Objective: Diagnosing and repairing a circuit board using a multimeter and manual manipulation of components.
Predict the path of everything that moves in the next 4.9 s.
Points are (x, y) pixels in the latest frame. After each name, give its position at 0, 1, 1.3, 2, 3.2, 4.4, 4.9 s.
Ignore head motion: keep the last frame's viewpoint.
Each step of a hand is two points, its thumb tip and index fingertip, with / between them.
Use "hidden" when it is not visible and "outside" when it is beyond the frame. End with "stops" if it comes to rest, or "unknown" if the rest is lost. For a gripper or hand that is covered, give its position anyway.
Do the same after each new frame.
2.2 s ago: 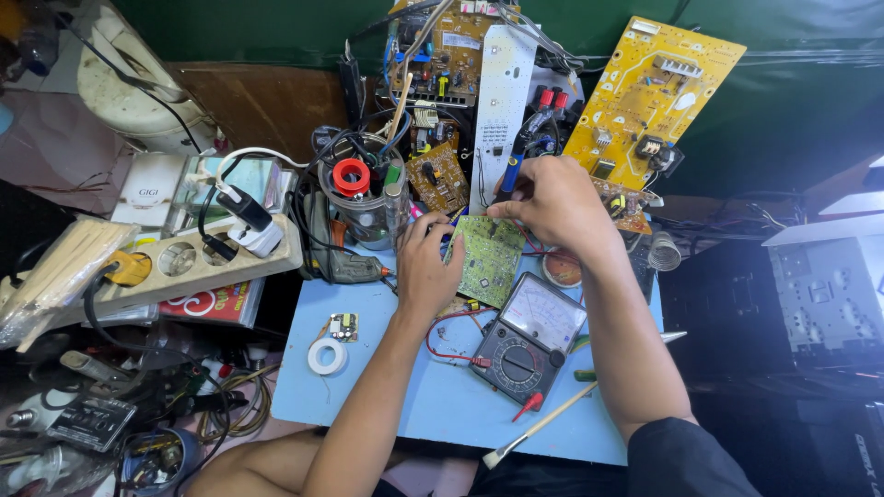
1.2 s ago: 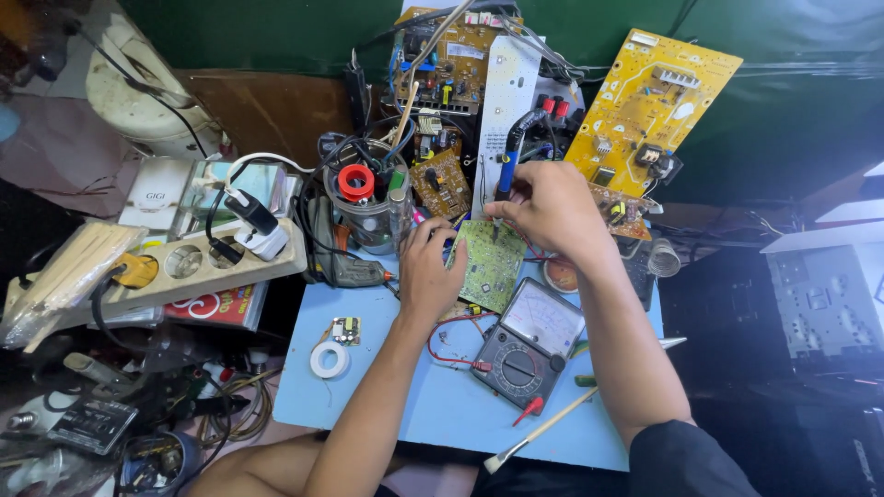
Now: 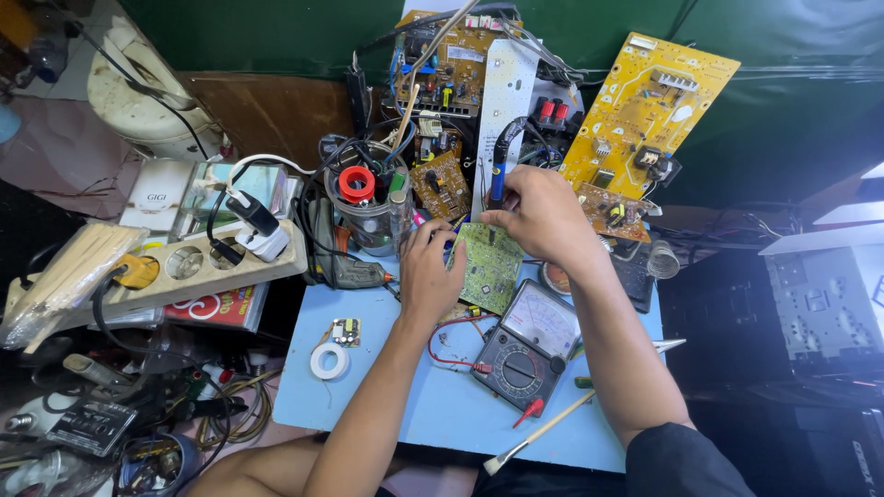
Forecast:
blue soldering iron: (496, 189) (502, 181) (507, 174) (504, 173) (507, 185) (523, 173) (515, 176)
right hand: (483, 220)/(502, 212) (489, 216)/(503, 200) (498, 205)/(509, 192) (495, 201)/(509, 191) (490, 216)/(513, 205) (503, 201)/(527, 195) (499, 202)/(519, 198)

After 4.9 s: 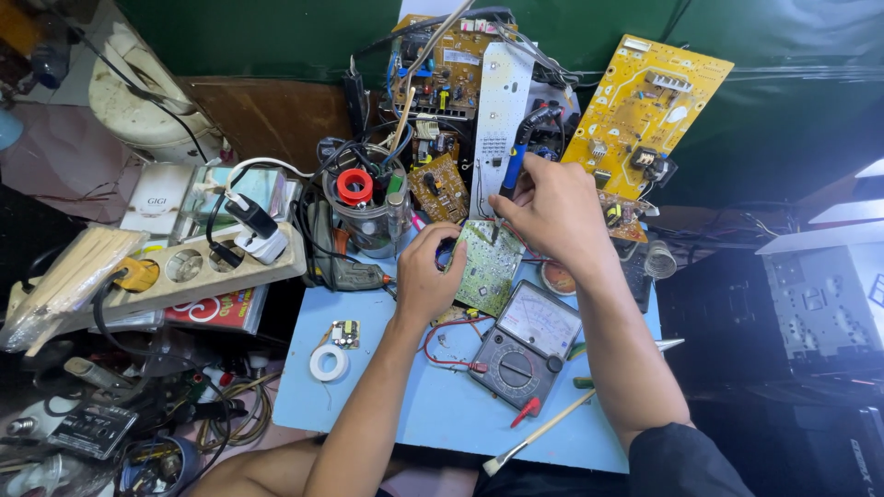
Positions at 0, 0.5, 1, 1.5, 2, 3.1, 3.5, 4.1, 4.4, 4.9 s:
blue soldering iron: (511, 175) (483, 170) (495, 164) (493, 166) (492, 167) (497, 177) (505, 176) (513, 165) (507, 166) (503, 170)
right hand: (495, 201)/(515, 197) (475, 200)/(486, 183) (487, 193)/(498, 182) (482, 195)/(496, 182) (481, 196)/(496, 186) (487, 210)/(502, 198) (489, 207)/(506, 197) (495, 196)/(512, 186) (490, 195)/(506, 183) (489, 195)/(504, 188)

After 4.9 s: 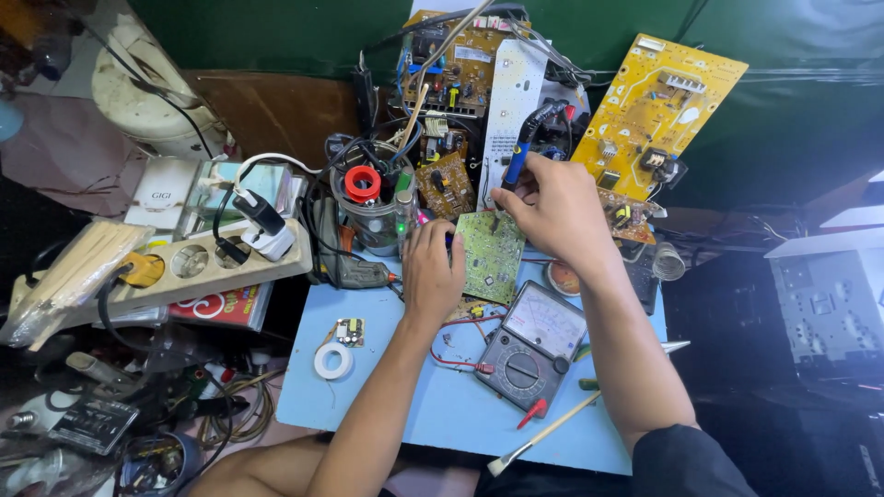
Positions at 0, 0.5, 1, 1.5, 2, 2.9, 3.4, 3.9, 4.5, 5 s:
left hand: (457, 235)/(456, 235) (459, 235)/(455, 235) (462, 237)/(450, 236) (460, 237)/(450, 239) (460, 239)/(449, 238) (411, 229)/(420, 223) (416, 225)/(410, 222) (471, 244)/(464, 220) (465, 241)/(463, 219) (461, 239)/(461, 218)

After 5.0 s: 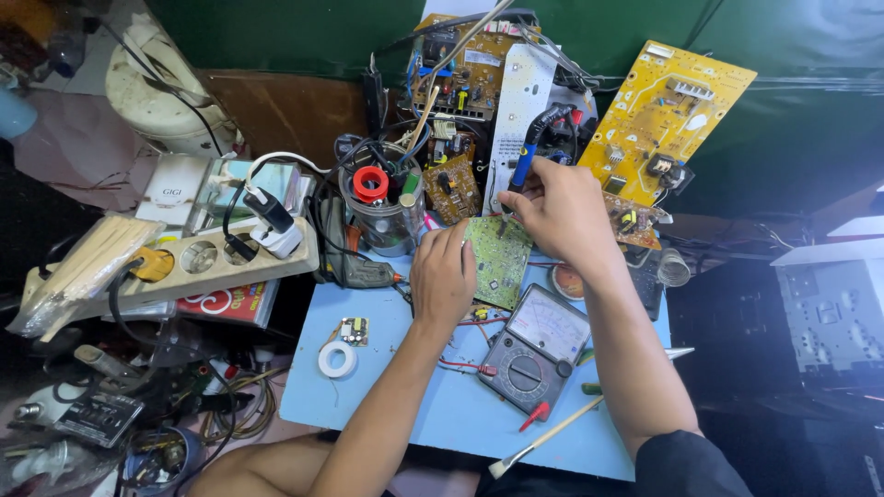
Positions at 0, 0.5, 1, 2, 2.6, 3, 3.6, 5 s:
right hand: (503, 200)/(521, 193) (504, 207)/(520, 195) (504, 211)/(523, 196) (518, 213)/(523, 192) (515, 212)/(528, 200) (509, 212)/(525, 201) (505, 209)/(525, 199) (503, 201)/(520, 190)

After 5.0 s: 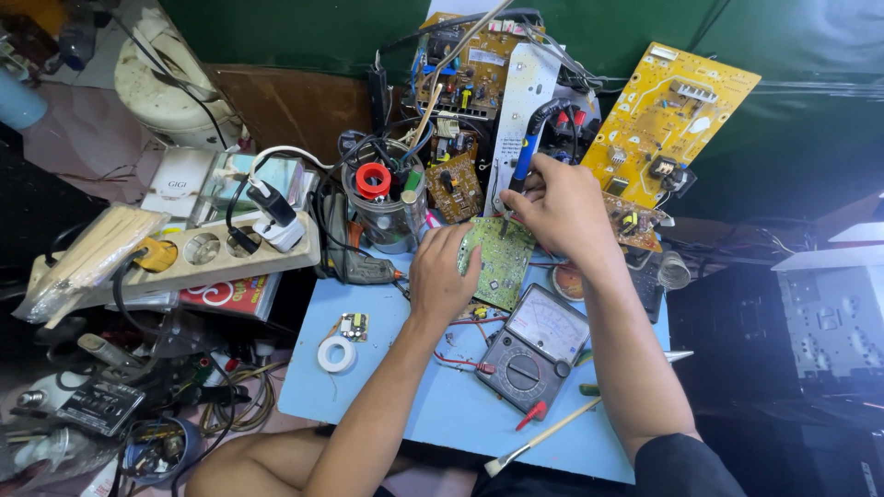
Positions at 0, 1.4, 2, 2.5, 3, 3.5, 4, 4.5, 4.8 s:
blue soldering iron: (524, 164) (515, 165) (521, 179) (524, 184) (524, 183) (524, 184) (523, 184) (526, 175) (526, 174)
right hand: (505, 198)/(521, 188) (502, 205)/(519, 186) (504, 218)/(522, 200) (510, 215)/(519, 200) (506, 216)/(510, 196) (510, 213)/(516, 196) (512, 213)/(518, 198) (515, 204)/(523, 191) (516, 206)/(523, 192)

